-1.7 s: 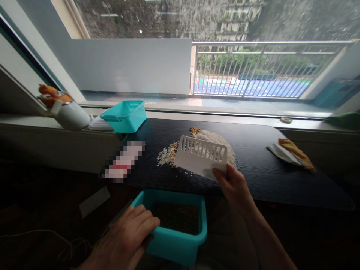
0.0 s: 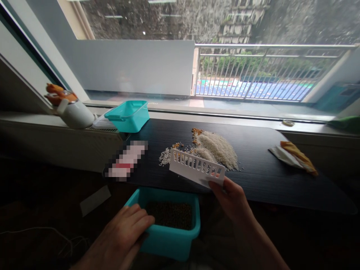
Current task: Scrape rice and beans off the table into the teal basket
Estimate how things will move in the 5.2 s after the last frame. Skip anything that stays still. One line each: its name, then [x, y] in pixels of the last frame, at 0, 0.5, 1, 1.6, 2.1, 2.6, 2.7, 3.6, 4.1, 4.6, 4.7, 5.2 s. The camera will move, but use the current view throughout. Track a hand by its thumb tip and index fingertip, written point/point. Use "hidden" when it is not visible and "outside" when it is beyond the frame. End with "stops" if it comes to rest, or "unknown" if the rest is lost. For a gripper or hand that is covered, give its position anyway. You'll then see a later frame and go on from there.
white slotted plastic scraper: [197, 168] [215, 150] [211, 156] [204, 156] [204, 158] [202, 160] [203, 162] [195, 170] [211, 158] [202, 153] [201, 155] [209, 163]
teal basket with beans inside: [164, 221] [174, 221] [177, 221] [177, 222] [176, 222] [175, 224] [175, 226] [174, 224] stops
small pile of rice and yellow beans: [168, 155] [175, 154] [174, 154] [173, 155] stops
left hand: [135, 229]/[155, 225] [147, 226]/[167, 224] [151, 225]/[168, 224] [149, 228]/[167, 225] [151, 225]/[167, 224] [151, 227]/[165, 226] [150, 228]/[166, 226] [149, 228]/[165, 226] [150, 225]/[166, 224] stops
right hand: [211, 182]/[206, 179] [225, 164]/[223, 162] [223, 166]/[220, 164] [218, 165]/[213, 164] [217, 168]/[213, 167] [217, 172]/[213, 170] [217, 173]/[212, 170] [211, 183]/[205, 180] [223, 171]/[220, 168] [214, 165]/[211, 164] [214, 166]/[211, 166] [221, 176]/[217, 171]

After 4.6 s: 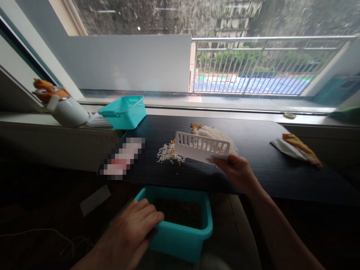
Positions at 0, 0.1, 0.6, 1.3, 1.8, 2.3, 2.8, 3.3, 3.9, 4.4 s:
white slotted plastic scraper: [202, 148] [201, 150] [209, 158] [196, 175] [209, 155] [210, 144] [205, 145] [212, 155] [212, 159] [216, 173]
right hand: [215, 160]/[211, 159] [215, 161]/[211, 161] [222, 171]/[217, 165] [213, 186]/[206, 183] [218, 170]/[215, 168] [220, 158]/[217, 157] [217, 158]/[213, 156] [225, 169]/[221, 165] [225, 172]/[221, 168] [230, 184]/[224, 178]

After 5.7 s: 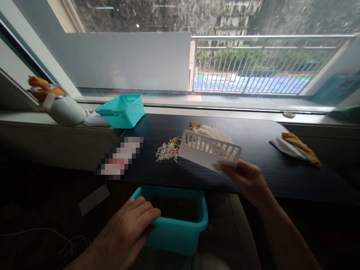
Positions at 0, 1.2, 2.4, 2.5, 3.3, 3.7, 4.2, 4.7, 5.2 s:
white slotted plastic scraper: [209, 151] [194, 144] [203, 156] [205, 156] [200, 156] [197, 154] [195, 149] [200, 156] [201, 161]
right hand: [221, 166]/[217, 163] [207, 155]/[203, 154] [216, 168]/[213, 164] [217, 169]/[212, 165] [214, 166]/[210, 164] [211, 165]/[207, 163] [207, 160]/[205, 158] [215, 166]/[211, 164] [215, 171]/[211, 167]

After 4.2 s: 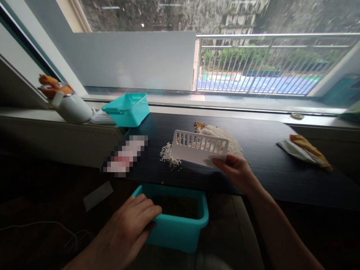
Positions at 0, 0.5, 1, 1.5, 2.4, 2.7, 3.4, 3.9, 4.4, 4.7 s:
white slotted plastic scraper: [200, 149] [205, 156] [206, 161] [190, 159] [193, 160] [217, 151] [212, 151] [215, 157] [207, 174] [184, 168]
small pile of rice and yellow beans: [169, 154] [168, 153] [169, 152] [171, 148] [166, 150] [174, 147] stops
left hand: [145, 218]/[163, 215] [145, 217]/[163, 214] [146, 216]/[162, 214] [143, 218]/[160, 214] [143, 218]/[160, 214] [146, 217]/[163, 213] [149, 215]/[164, 213] [150, 215]/[164, 213] [144, 219]/[158, 217] [139, 220]/[154, 214]
right hand: [212, 160]/[209, 159] [220, 167]/[215, 165] [220, 172]/[216, 168] [207, 169]/[202, 168] [202, 178]/[196, 174] [224, 166]/[222, 165] [224, 166]/[220, 162] [226, 171]/[222, 166] [221, 183]/[216, 177] [201, 180]/[194, 177]

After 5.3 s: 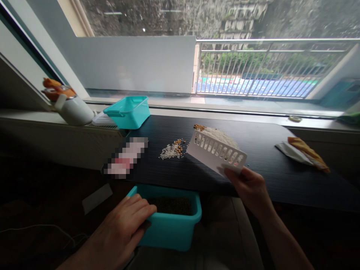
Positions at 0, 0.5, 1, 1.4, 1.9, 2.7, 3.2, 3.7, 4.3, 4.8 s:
white slotted plastic scraper: [216, 154] [203, 147] [203, 147] [207, 149] [204, 154] [218, 153] [172, 179] [203, 140] [208, 152] [208, 155]
teal basket with beans inside: [165, 215] [168, 215] [169, 215] [168, 215] [168, 215] [162, 216] [148, 213] [165, 214] [169, 215] [170, 215]
left hand: [140, 219]/[156, 213] [142, 217]/[160, 214] [144, 217]/[161, 214] [144, 218]/[161, 213] [144, 218]/[160, 213] [138, 219]/[155, 213] [125, 220]/[139, 213] [138, 218]/[159, 213] [145, 216]/[162, 213] [146, 216]/[162, 213]
right hand: [225, 169]/[223, 165] [214, 160]/[211, 158] [214, 159]/[211, 156] [219, 162]/[217, 158] [218, 167]/[214, 164] [225, 170]/[223, 167] [192, 184]/[185, 183] [212, 153]/[209, 151] [220, 164]/[216, 161] [221, 167]/[216, 164]

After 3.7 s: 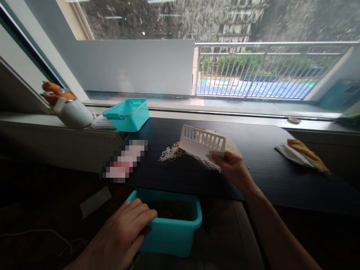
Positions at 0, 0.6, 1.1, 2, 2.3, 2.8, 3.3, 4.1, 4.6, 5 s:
white slotted plastic scraper: [202, 143] [207, 155] [208, 158] [200, 156] [197, 158] [215, 162] [220, 149] [221, 153] [225, 160] [217, 157]
teal basket with beans inside: [165, 220] [169, 221] [169, 221] [167, 219] [166, 219] [164, 219] [172, 221] [175, 222] stops
small pile of rice and yellow beans: [172, 152] [170, 155] [170, 154] [167, 155] [165, 156] [172, 153] stops
left hand: [137, 224]/[158, 219] [144, 222]/[162, 219] [145, 222]/[162, 218] [143, 221]/[160, 217] [141, 222]/[158, 216] [141, 221]/[156, 216] [147, 223]/[167, 217] [152, 221]/[170, 217] stops
right hand: [212, 156]/[209, 154] [220, 168]/[216, 164] [221, 170]/[216, 167] [214, 168]/[211, 166] [210, 171]/[206, 169] [226, 180]/[222, 175] [230, 164]/[226, 161] [233, 167]/[229, 163] [237, 173]/[233, 168] [230, 171]/[225, 167]

